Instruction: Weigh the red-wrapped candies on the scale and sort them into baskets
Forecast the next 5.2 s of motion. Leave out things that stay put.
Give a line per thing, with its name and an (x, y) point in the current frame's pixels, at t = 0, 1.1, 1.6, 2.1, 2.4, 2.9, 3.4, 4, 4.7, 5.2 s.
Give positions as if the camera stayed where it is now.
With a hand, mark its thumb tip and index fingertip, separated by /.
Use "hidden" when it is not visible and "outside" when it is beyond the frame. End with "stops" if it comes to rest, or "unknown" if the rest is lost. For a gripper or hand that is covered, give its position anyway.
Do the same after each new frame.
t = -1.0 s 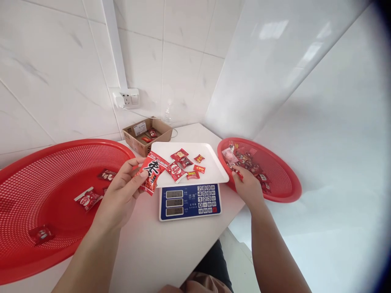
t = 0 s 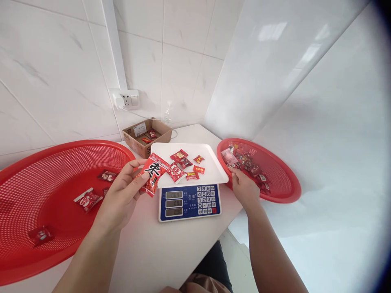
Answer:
right hand: (235, 174)/(229, 169) (235, 175)/(229, 168) (226, 170)/(215, 164) (210, 171)/(197, 169) (199, 169)/(186, 161) (191, 172)/(181, 163) (181, 164)/(182, 167) (187, 162)/(186, 166) (194, 159)/(191, 161) (190, 162)/(182, 164)

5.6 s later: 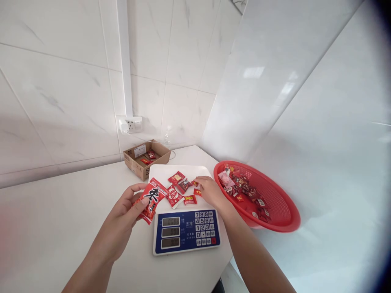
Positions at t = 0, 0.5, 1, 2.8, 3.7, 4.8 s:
large red snack packet with black character: (152, 199) (151, 198) (143, 194) hidden hidden hidden
red candy packet with cream label: (177, 177) (177, 177) (177, 177) (177, 177) (178, 177) (105, 203)
left hand: (149, 193)/(148, 186) (147, 193)/(147, 187) (141, 192)/(139, 184) (133, 229)/(129, 210) (177, 183)/(175, 182) (118, 185)/(119, 168)
right hand: (201, 185)/(192, 180) (204, 187)/(197, 182) (222, 192)/(215, 185) (236, 203)/(232, 197) stops

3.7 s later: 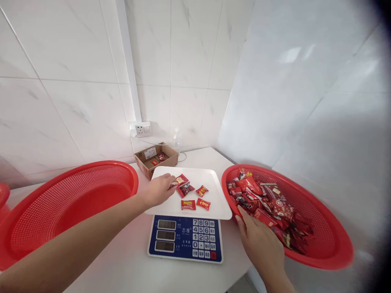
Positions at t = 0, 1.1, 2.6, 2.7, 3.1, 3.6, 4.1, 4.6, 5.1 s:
red candy packet with cream label: (180, 180) (110, 198) hidden hidden (109, 204) stops
small orange-red candy: (203, 203) (203, 203) (178, 181) (167, 178) hidden hidden hidden hidden (73, 242)
red candy packet with black and white lettering: hidden hidden hidden hidden hidden hidden hidden (254, 185) (144, 210)
left hand: (174, 186)/(175, 184) (119, 183)/(123, 169) (183, 184)/(175, 181) (172, 181)/(165, 180) (111, 191)/(105, 194) (146, 207)/(150, 196) (159, 216)/(163, 207) (158, 214)/(163, 206) (156, 205)/(165, 188)
right hand: (241, 216)/(239, 207) (241, 218)/(240, 207) (239, 219)/(240, 208) (239, 219)/(241, 208) (239, 219)/(242, 208) (251, 206)/(252, 190) (246, 207)/(250, 189) (260, 188)/(264, 179) (166, 209)/(166, 197)

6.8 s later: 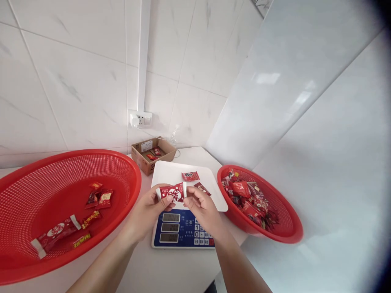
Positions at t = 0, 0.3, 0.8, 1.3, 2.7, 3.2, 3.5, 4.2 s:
red candy packet with white round logo: (172, 194) (180, 189) (178, 190) (178, 182) stops
left hand: (175, 193)/(175, 190) (169, 190)/(162, 174) (167, 189)/(163, 176) (169, 191)/(165, 177) (167, 187)/(162, 177) (166, 186)/(162, 175) (165, 186)/(161, 176) (167, 188)/(163, 178)
right hand: (183, 197)/(179, 191) (186, 190)/(188, 188) (177, 197)/(172, 187) (174, 194)/(172, 184) (249, 207)/(246, 198) (255, 197)/(250, 192) (233, 195)/(228, 185) (235, 196)/(227, 188)

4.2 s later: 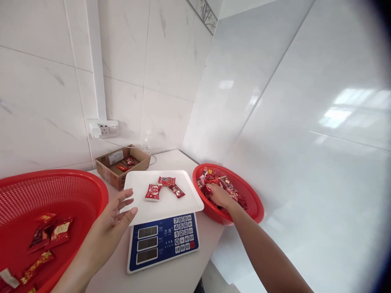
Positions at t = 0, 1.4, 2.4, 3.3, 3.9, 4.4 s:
red candy packet with gold character: hidden (214, 181) (167, 204) (169, 207) stops
small red candy packet with dark print: hidden hidden (183, 202) (187, 191) (169, 191) (168, 195)
left hand: (135, 204)/(133, 192) (141, 207)/(138, 194) (137, 206)/(135, 197) (130, 205)/(131, 200) (134, 209)/(135, 202) (127, 205)/(125, 192)
right hand: (210, 194)/(203, 187) (215, 180)/(212, 180) (173, 202)/(173, 207) (181, 197)/(180, 182) (169, 194)/(162, 185) (206, 200)/(205, 192)

